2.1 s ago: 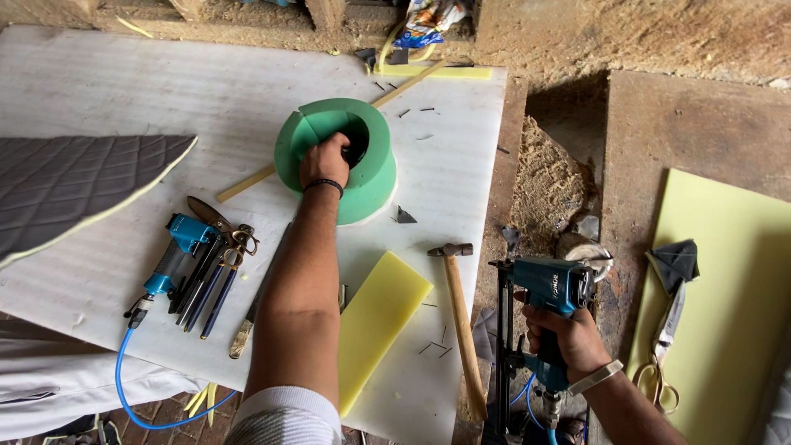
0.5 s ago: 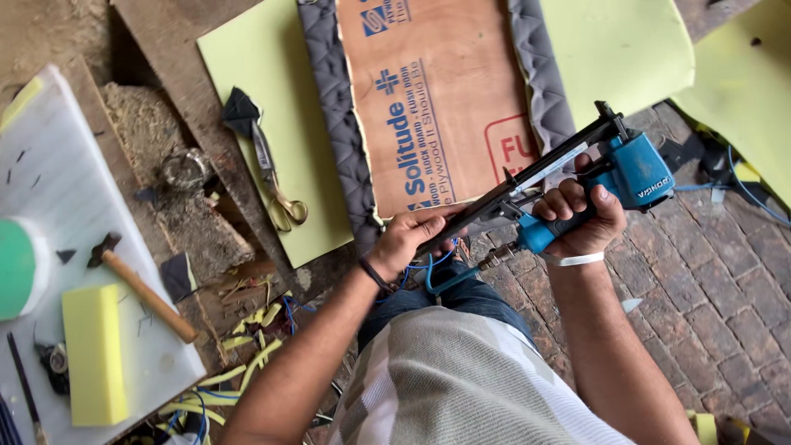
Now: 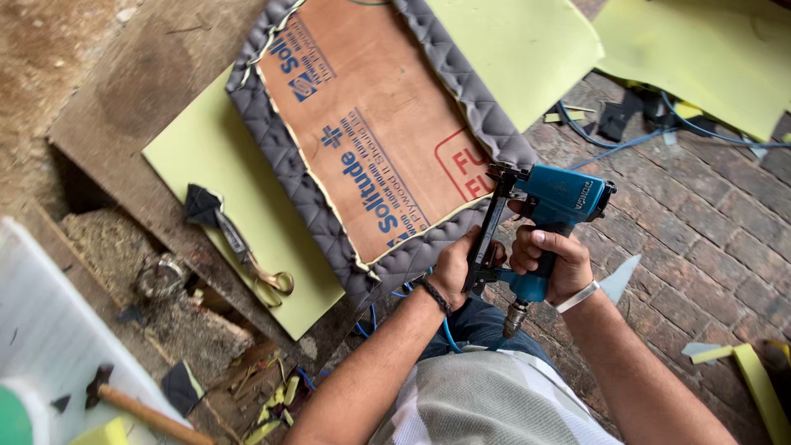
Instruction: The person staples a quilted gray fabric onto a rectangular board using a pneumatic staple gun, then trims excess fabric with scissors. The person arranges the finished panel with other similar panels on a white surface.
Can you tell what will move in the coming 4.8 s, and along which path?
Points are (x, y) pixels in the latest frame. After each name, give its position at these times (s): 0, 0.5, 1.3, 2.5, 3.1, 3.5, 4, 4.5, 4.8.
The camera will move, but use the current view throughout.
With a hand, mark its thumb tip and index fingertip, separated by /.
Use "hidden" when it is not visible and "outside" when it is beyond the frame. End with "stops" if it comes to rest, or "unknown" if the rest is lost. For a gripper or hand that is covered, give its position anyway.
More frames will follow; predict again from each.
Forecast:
blue pneumatic staple gun: (544, 220) (550, 212) (517, 150) outside outside outside (273, 6) (291, 111) (314, 174)
left hand: (474, 224)/(498, 252) (420, 172)/(392, 144) (415, 183)/(389, 140) (356, 132)/(341, 122) (326, 91)/(294, 73) (326, 91)/(296, 73) (304, 123)/(307, 117) (324, 261)/(322, 247) (320, 279)/(321, 268)
right hand: (537, 237)/(512, 207) (539, 229)/(542, 230) (509, 166)/(517, 170) (408, 8)/(421, 15) outside outside (282, 26)/(299, 31) (300, 128)/(309, 126) (322, 188)/(333, 188)

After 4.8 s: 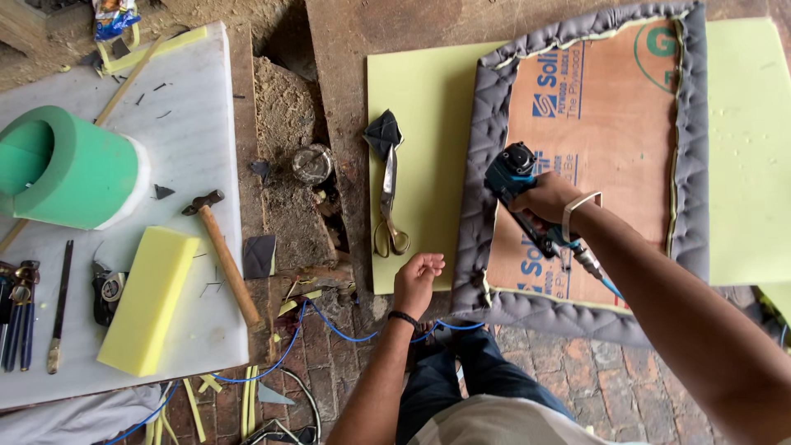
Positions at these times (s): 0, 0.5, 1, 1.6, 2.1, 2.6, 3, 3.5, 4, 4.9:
blue pneumatic staple gun: (522, 192) (520, 294) (508, 297) (634, 365) (788, 220) outside outside stops
gray quilted upholstered panel: (587, 173) (587, 173) (587, 173) (589, 184) (559, 186) (729, 72) (602, 167) stops
left hand: (430, 267)/(438, 259) (423, 271)/(434, 263) (425, 278)/(435, 272) (479, 273)/(466, 250) (474, 261)/(439, 250) (628, 129)/(655, 105) (542, 308)/(544, 282) (663, 218)/(649, 175) (524, 220)/(494, 191) (464, 183)/(463, 169)
right hand: (512, 206)/(522, 213) (509, 313)/(510, 312) (502, 318)/(512, 329) (613, 367)/(619, 370) (770, 243)/outside outside outside (694, 213)/(706, 178) (695, 209)/(708, 169) (476, 219)/(473, 179)

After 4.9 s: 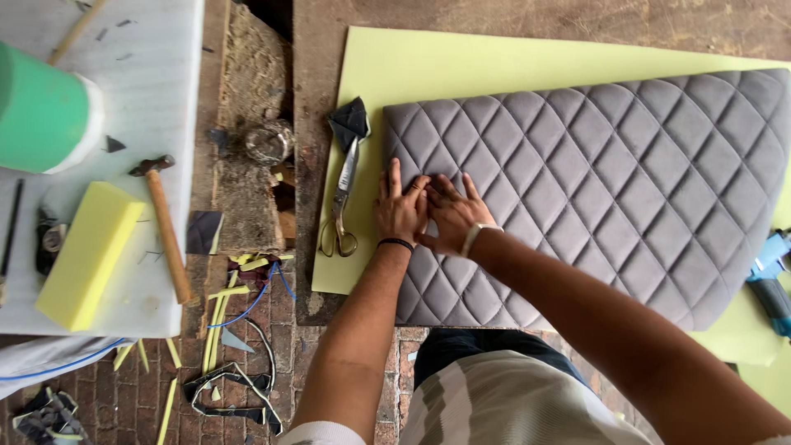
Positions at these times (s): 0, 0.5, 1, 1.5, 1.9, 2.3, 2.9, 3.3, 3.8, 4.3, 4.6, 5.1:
gray quilted upholstered panel: (581, 200) (581, 200) (581, 200) (581, 200) (581, 200) (581, 200) (581, 200) (581, 200) (577, 195) (592, 201) (610, 185) (621, 160)
left hand: (423, 194)/(425, 178) (422, 195)/(426, 180) (437, 235)/(423, 206) (463, 306)/(435, 272) (462, 344)/(441, 302) (446, 312)/(431, 283) (447, 302)/(424, 254) (447, 302)/(423, 253) (472, 323)/(468, 310) (521, 344)/(517, 328) (541, 296)/(562, 257) (557, 269)/(581, 254)
right hand: (421, 240)/(429, 194) (465, 301)/(465, 262) (515, 355)/(496, 312) (536, 380)/(528, 334) (542, 360)/(543, 329) (528, 330)/(528, 313) (534, 318)/(534, 309) (521, 320)/(535, 313) (538, 334)/(536, 323) (579, 308)/(561, 316) (620, 276)/(582, 290) (651, 239)/(611, 259)

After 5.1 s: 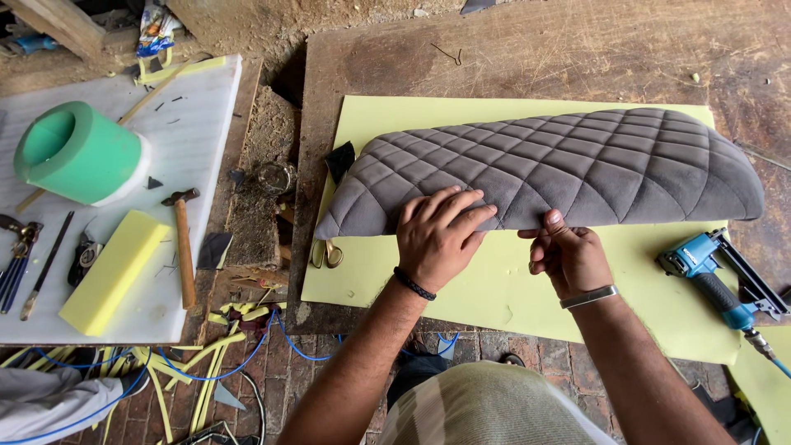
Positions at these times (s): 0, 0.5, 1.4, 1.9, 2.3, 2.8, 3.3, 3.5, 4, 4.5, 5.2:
gray quilted upholstered panel: (544, 171) (542, 146) (548, 147) (524, 183) (532, 207) (528, 213) stops
brass-handled scissors: (326, 251) (326, 251) (326, 251) (326, 251) (333, 210) (338, 277) (490, 320) (534, 366) (540, 376) stops
left hand: (478, 229)/(488, 208) (485, 163)/(483, 161) (445, 189)/(428, 161) (360, 230)/(364, 218) (339, 241)/(321, 230) (349, 298)/(348, 298) (497, 345)/(502, 340) (479, 324)/(472, 321) (476, 323)/(469, 324) (480, 318)/(475, 320) (479, 318)/(476, 324)
right hand: (554, 210)/(531, 233) (550, 165)/(525, 195) (549, 172)/(524, 198) (557, 237)/(542, 249) (548, 287)/(538, 298) (486, 336)/(482, 332) (507, 375)/(502, 374) (551, 409)/(557, 414) (558, 408)/(571, 420) stops

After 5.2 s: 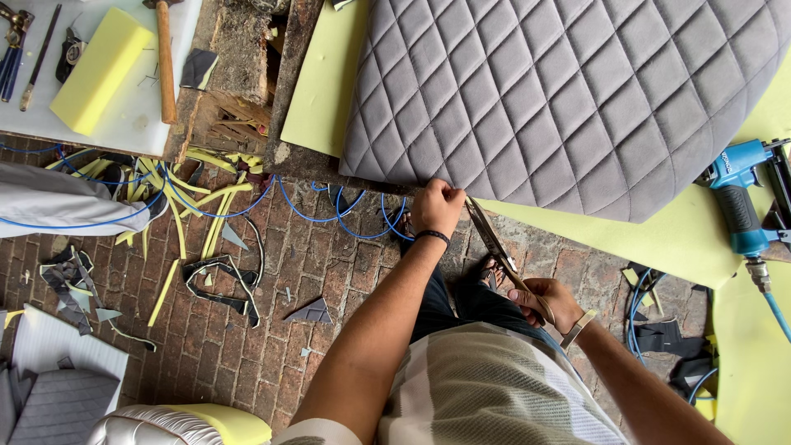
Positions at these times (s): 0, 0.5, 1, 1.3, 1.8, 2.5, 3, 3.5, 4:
brass-handled scissors: (507, 262) (514, 261) (518, 258) (518, 256) (517, 247) (534, 215) (534, 204) (538, 201) (536, 187)
left hand: (456, 190)/(452, 195) (456, 188)/(450, 190) (456, 190)/(452, 192) (454, 205)/(450, 207) (450, 195)/(448, 195) (454, 197)/(451, 196) stops
right hand: (510, 292)/(520, 306) (516, 293)/(525, 304) (521, 290)/(530, 301) (522, 289)/(533, 298) (527, 277)/(542, 285) (552, 242)/(570, 249) (550, 229)/(583, 235) (558, 226)/(594, 230) (556, 207)/(592, 206)

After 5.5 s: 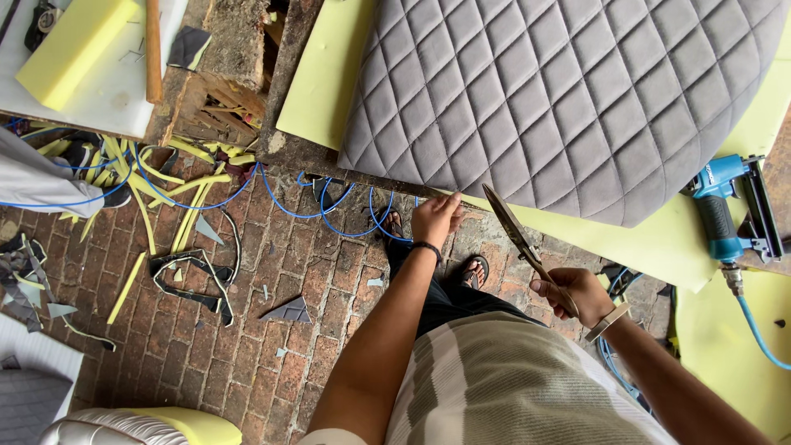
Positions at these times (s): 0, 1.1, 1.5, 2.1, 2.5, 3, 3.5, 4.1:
brass-handled scissors: (528, 251) (527, 255) (527, 255) (510, 233) (493, 211) (481, 179) (484, 184) (484, 185)
left hand: (460, 200)/(459, 208) (463, 225)/(465, 227) (456, 193)/(460, 199) (459, 194)/(449, 153) (423, 123)/(422, 89) (436, 119)/(422, 56) (435, 77)/(419, 9) (445, 124)/(450, 53)
right hand: (532, 284)/(542, 297) (527, 289)/(535, 303) (527, 289)/(537, 302) (505, 266)/(512, 283) (485, 240)/(490, 257) (462, 203)/(460, 224) (457, 207)/(454, 224) (453, 209)/(453, 228)

